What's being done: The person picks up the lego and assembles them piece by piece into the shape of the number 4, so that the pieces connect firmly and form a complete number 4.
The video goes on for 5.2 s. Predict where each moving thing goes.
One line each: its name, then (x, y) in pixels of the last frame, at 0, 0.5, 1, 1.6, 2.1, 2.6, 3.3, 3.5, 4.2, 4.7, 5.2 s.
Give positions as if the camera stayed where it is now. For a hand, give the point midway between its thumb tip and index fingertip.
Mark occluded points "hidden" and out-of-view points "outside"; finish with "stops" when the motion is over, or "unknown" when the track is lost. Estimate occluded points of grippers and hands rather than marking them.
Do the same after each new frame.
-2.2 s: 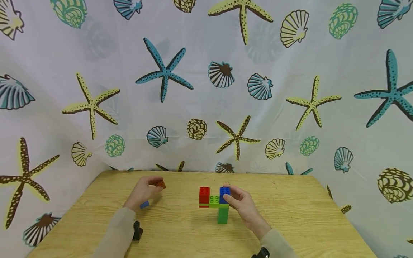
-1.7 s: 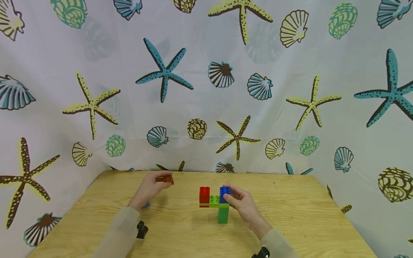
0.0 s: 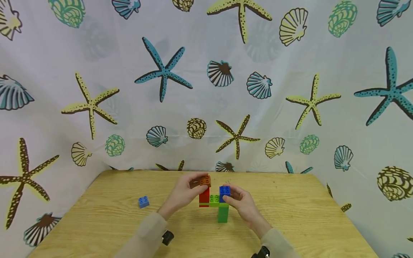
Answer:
brown lego brick: (205, 181) (215, 183) (221, 185) (225, 186) stops
left hand: (198, 175) (206, 177) (211, 179) (215, 181) (214, 181) (214, 181) (214, 181) (211, 179) (185, 174) (175, 175) (164, 178)

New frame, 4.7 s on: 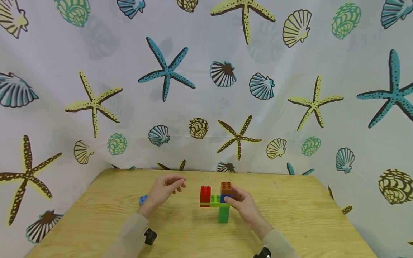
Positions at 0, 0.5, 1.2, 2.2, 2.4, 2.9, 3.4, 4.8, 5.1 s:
light blue lego brick: (143, 200) (143, 200) (143, 200) (145, 200) (145, 200) (148, 196) (155, 191) (182, 182) (188, 183)
left hand: (177, 174) (166, 177) (146, 183) (144, 192) (144, 192) (147, 189) (155, 183) (177, 175) (182, 176)

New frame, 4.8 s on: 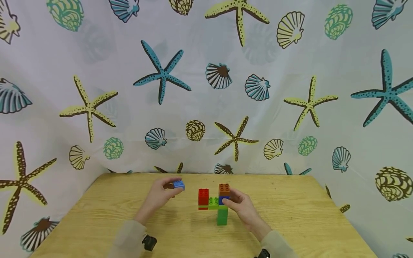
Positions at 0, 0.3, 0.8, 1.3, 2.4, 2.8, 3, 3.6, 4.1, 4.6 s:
light blue lego brick: (179, 185) (185, 186) (193, 187) (198, 186) (203, 190) (203, 189) (204, 190) (204, 189) (204, 189) (203, 181)
left hand: (175, 178) (179, 178) (186, 180) (192, 180) (195, 183) (197, 181) (195, 180) (195, 178) (197, 185) (192, 180)

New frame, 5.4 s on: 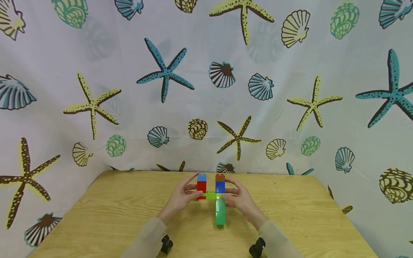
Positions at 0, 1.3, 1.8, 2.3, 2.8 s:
brown lego brick: (220, 178) (219, 184) (220, 187) stops
light blue lego brick: (202, 178) (203, 184) (204, 187) stops
left hand: (191, 175) (191, 182) (192, 185) stops
right hand: (211, 180) (210, 186) (211, 189) stops

